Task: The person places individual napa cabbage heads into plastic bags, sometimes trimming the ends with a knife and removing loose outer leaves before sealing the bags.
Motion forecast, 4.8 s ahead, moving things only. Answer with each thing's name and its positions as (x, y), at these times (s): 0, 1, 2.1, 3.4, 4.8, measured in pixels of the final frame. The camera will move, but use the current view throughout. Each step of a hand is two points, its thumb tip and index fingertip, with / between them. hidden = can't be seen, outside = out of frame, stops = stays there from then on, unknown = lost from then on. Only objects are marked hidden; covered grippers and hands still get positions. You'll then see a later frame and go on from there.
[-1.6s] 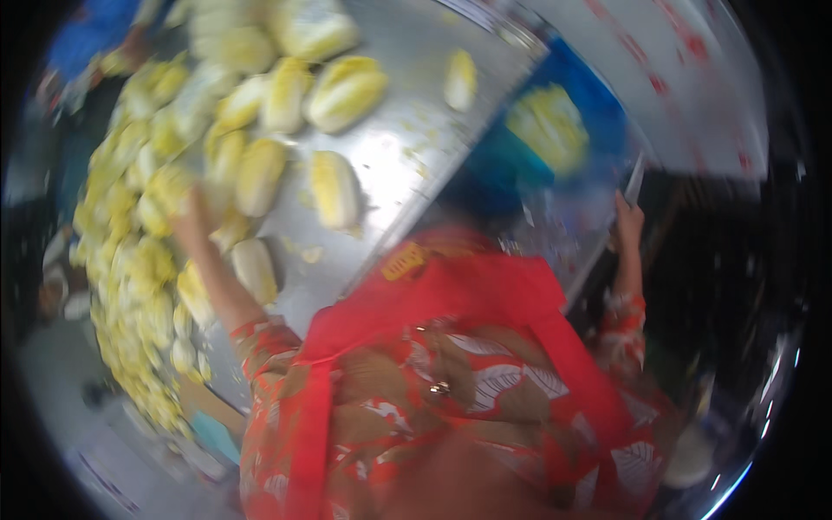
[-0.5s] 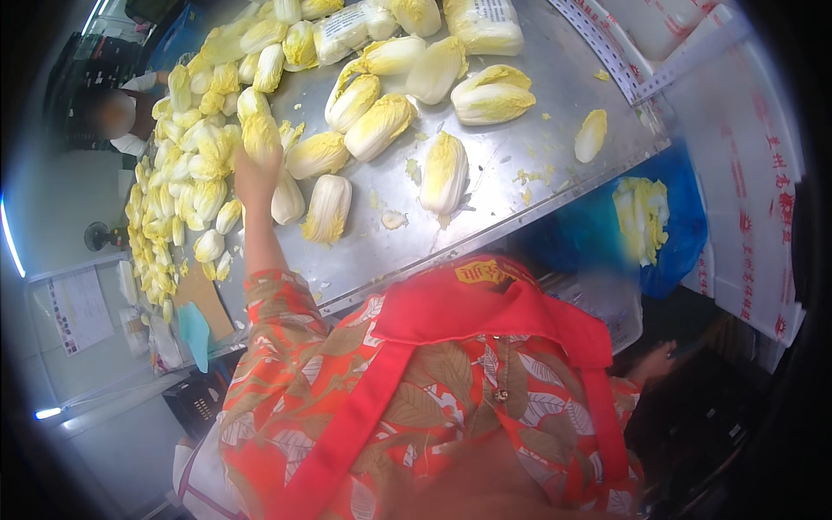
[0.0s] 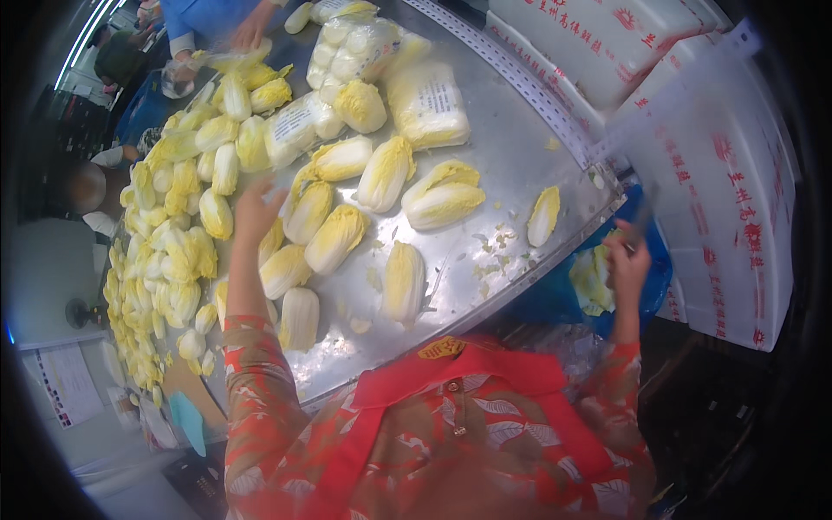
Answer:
kitchen knife: (640, 224) (522, 96) (443, 131) (351, 217) (351, 110)
printed plastic cabbage bag: (426, 104) (467, 116) (402, 128) (279, 160) (286, 210)
napa cabbage head: hidden hidden hidden (349, 114) (418, 117)
left hand: (288, 195)/(277, 181) (422, 154)/(434, 104) (396, 118)/(383, 121) (266, 168)/(241, 160) (224, 235)/(255, 190)
right hand: (612, 239)/(618, 223) (509, 107)/(512, 116) (443, 155)/(442, 155) (360, 232)/(376, 225) (339, 183)/(332, 158)

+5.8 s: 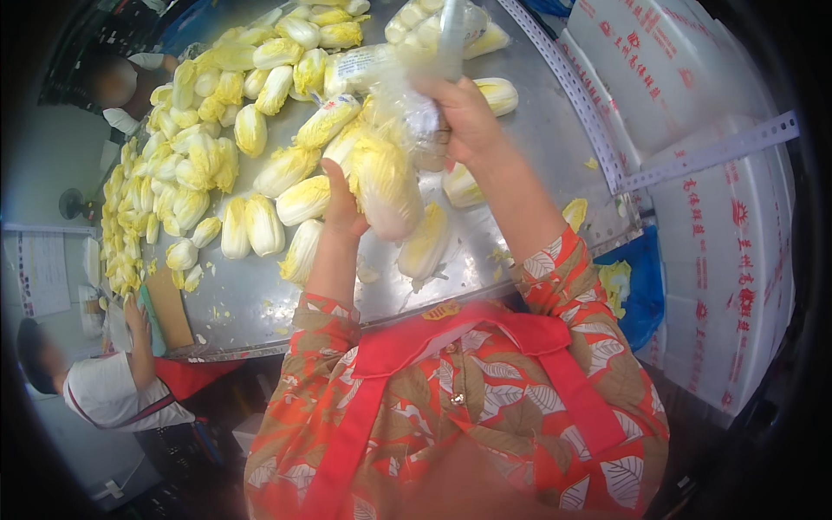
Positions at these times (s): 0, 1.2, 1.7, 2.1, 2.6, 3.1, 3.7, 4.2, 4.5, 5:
kitchen knife: (450, 42) (538, 85) (552, 134) (538, 165) (490, 149) (617, 442) (559, 424) (587, 379) (616, 321) (518, 251)
printed plastic cabbage bag: (400, 123) (456, 136) (483, 217) (471, 224) (445, 213) (606, 412) (536, 392) hidden hidden hidden
napa cabbage head: (387, 186) (373, 190) (347, 232) stops
napa cabbage head: (354, 149) (353, 152) (373, 180) stops
left hand: (327, 164)/(383, 145) (334, 181)/(355, 167) (328, 176)/(312, 161) (314, 84)/(313, 99) (473, 169)/(479, 157) (534, 264)/(550, 248) (462, 216)/(470, 202) (371, 153)/(376, 140) (343, 113)/(343, 108) (360, 86)/(355, 51)
right hand: (413, 72)/(404, 80) (503, 109)/(491, 108) (533, 144)/(519, 148) (515, 177)/(515, 179) (489, 202)/(493, 134) (604, 424)/(600, 426) (543, 420)/(547, 420) (594, 404)/(597, 398) (592, 321)/(604, 297) (500, 278)/(488, 264)

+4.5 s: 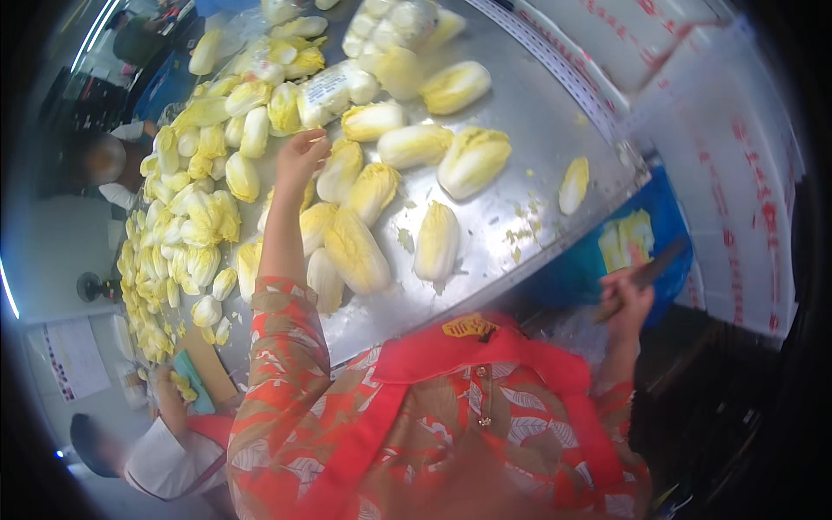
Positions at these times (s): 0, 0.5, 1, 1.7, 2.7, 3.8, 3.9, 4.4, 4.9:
kitchen knife: (646, 273) (529, 227) (545, 210) (531, 193) (300, 122) (472, 192) (498, 175) (518, 156) (512, 131)
printed plastic cabbage bag: (331, 91) (335, 88) (324, 98) (293, 103) (232, 157) (326, 109) (347, 122) (311, 119) (303, 134)
napa cabbage head: hidden hidden hidden hidden hidden hidden (385, 110) (378, 156) (397, 240)
napa cabbage head: hidden hidden hidden hidden hidden hidden hidden (296, 128) (289, 155)
left hand: (321, 139)/(320, 134) (333, 109)/(319, 77) (319, 128)/(331, 90) (316, 118)/(310, 74) (204, 185)/(193, 179) (271, 100)/(285, 84) (282, 98)/(303, 88) (275, 126)/(295, 114) (253, 144)/(276, 126)
right hand: (621, 279)/(628, 251) (517, 260)/(503, 248) (533, 239)/(520, 229) (527, 227)/(513, 216) (330, 150)/(335, 150) (484, 234)/(485, 239) (500, 215)/(491, 218) (494, 199)/(481, 175) (487, 176)/(473, 157)

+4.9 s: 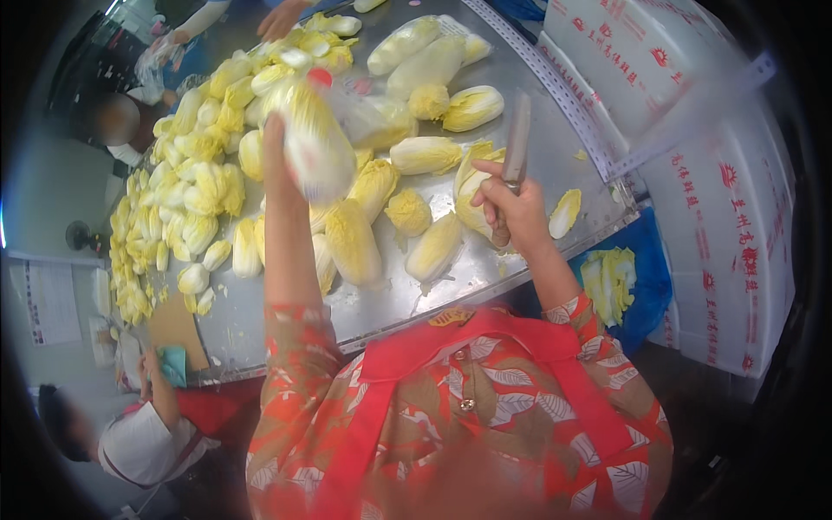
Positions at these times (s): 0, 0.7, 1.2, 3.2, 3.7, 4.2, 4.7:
kitchen knife: (515, 153) (450, 61) (393, 79) hidden (672, 397) (666, 294) (521, 171)
printed plastic cabbage bag: (331, 123) (364, 133) (423, 185) hidden hidden hidden hidden
printed plastic cabbage bag: (426, 68) (426, 68) (426, 68) (426, 68) (430, 62) (362, 72) (330, 103)
napa cabbage head: (313, 140) (335, 172) hidden hidden hidden hidden hidden
left hand: (284, 122)/(306, 112) (279, 142)/(318, 120) (380, 174)/(388, 150) (277, 152)/(266, 132) (455, 86)/(442, 40) (353, 68)/(330, 58) (281, 138)/(292, 120)
right hand: (487, 189)/(477, 172) (406, 139)/(407, 78) (377, 128)/(378, 133) (580, 426)/(581, 425) (656, 383)/(662, 378) (646, 283)/(656, 271) (502, 174)/(498, 156)

